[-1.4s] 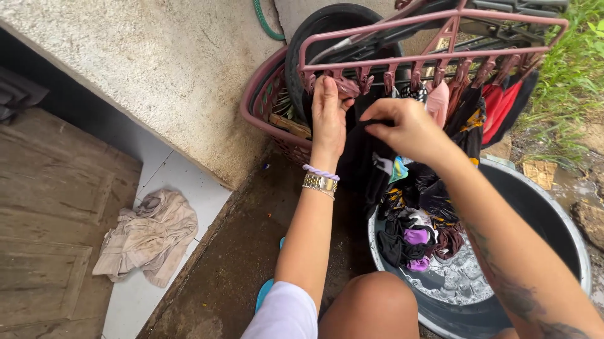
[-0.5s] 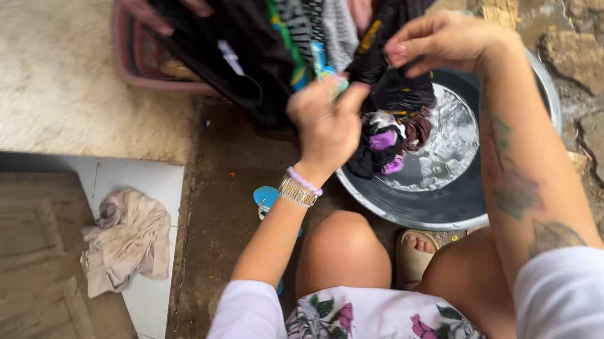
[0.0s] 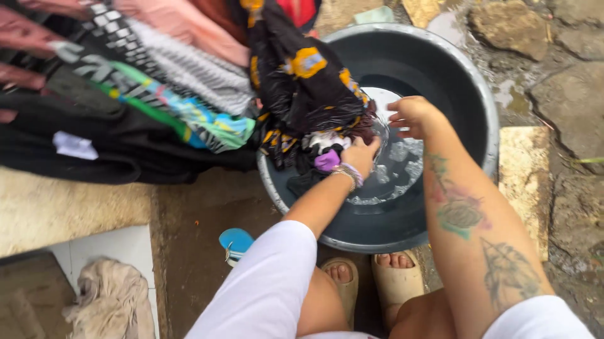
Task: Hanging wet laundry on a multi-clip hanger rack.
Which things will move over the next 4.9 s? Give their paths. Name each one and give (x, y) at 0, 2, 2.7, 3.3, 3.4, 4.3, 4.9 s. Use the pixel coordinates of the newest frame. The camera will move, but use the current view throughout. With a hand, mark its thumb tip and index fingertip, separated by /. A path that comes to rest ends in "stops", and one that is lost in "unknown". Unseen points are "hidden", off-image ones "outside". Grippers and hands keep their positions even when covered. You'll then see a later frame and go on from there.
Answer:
pink multi-clip hanger rack: (24, 57) (24, 57) (24, 57) (24, 57) (24, 57) outside outside
maroon underwear: (363, 127) (379, 35) (243, 165) (275, 163) (283, 177) (177, 97) (177, 123)
left hand: (373, 157)/(373, 137) (368, 35)/(358, 9) (191, 99)/(193, 59) (238, 166)/(250, 163) (233, 183)/(239, 171) (20, 33)/(55, 18) (64, 59)/(91, 59)

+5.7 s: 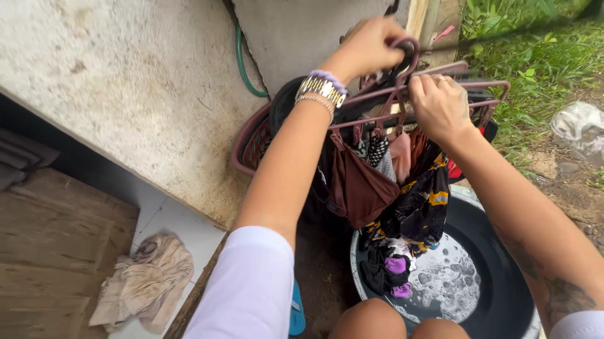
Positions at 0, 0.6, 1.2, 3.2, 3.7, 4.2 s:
pink multi-clip hanger rack: (411, 104) (479, 128) hidden hidden hidden outside
maroon underwear: (361, 188) (385, 187) outside hidden outside outside
black garment with white label: (321, 179) (347, 186) hidden hidden outside outside
black plastic clothes hanger: (387, 75) (476, 40) outside hidden hidden hidden
left hand: (401, 57)/(403, 42) (376, 85)/(391, 66) (597, 261)/(554, 235) unknown
right hand: (418, 93)/(421, 85) (479, 165)/(484, 158) outside unknown

